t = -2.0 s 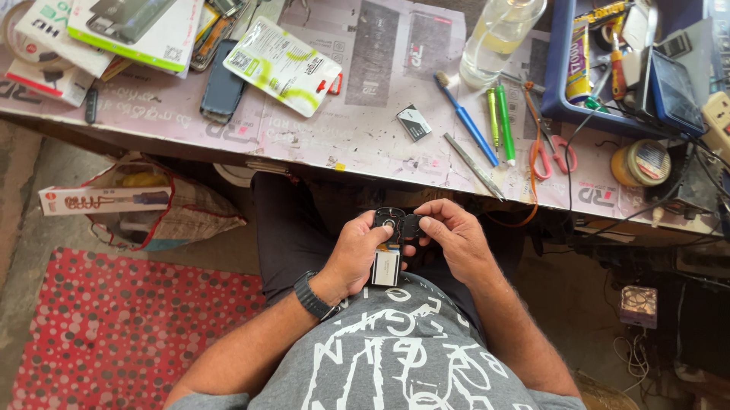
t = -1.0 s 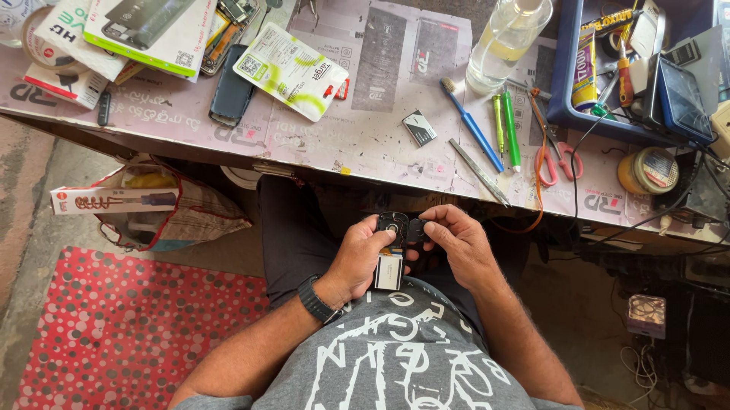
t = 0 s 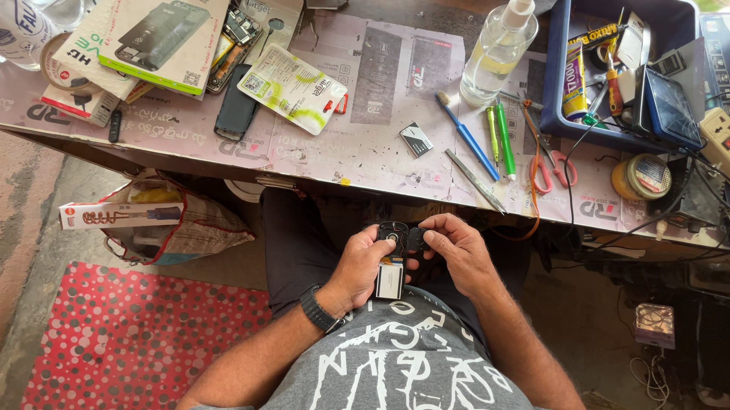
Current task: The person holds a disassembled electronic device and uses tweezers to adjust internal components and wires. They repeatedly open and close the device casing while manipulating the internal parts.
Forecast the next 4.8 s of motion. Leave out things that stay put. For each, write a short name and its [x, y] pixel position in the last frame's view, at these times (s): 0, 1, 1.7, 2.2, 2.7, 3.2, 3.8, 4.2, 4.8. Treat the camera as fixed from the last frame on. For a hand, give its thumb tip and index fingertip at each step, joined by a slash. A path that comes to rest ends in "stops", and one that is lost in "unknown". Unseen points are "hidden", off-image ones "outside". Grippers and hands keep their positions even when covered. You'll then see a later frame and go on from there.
disassembled black phone with silver screen module: [391, 255] [391, 253] [388, 246] [390, 246] [390, 246] [390, 248] [380, 249] [375, 246] [364, 258]
small black plastic cover: [416, 238] [423, 230] [414, 227] [403, 224] [397, 227] [388, 232] [382, 228] [371, 224] [360, 237]
left hand: [393, 238]/[404, 234] [393, 237]/[402, 231] [382, 243]/[394, 226] [384, 247]/[396, 225] [384, 244]/[395, 224] [386, 244]/[396, 227] [376, 229]/[385, 229] [370, 224]/[375, 231] [357, 237]/[367, 235]
right hand: [427, 235]/[421, 228] [432, 228]/[427, 216] [419, 230]/[421, 213] [412, 225]/[410, 211] [407, 227]/[405, 216] [400, 228]/[395, 219] [389, 223]/[388, 213] [371, 220]/[368, 218] [367, 231]/[365, 229]

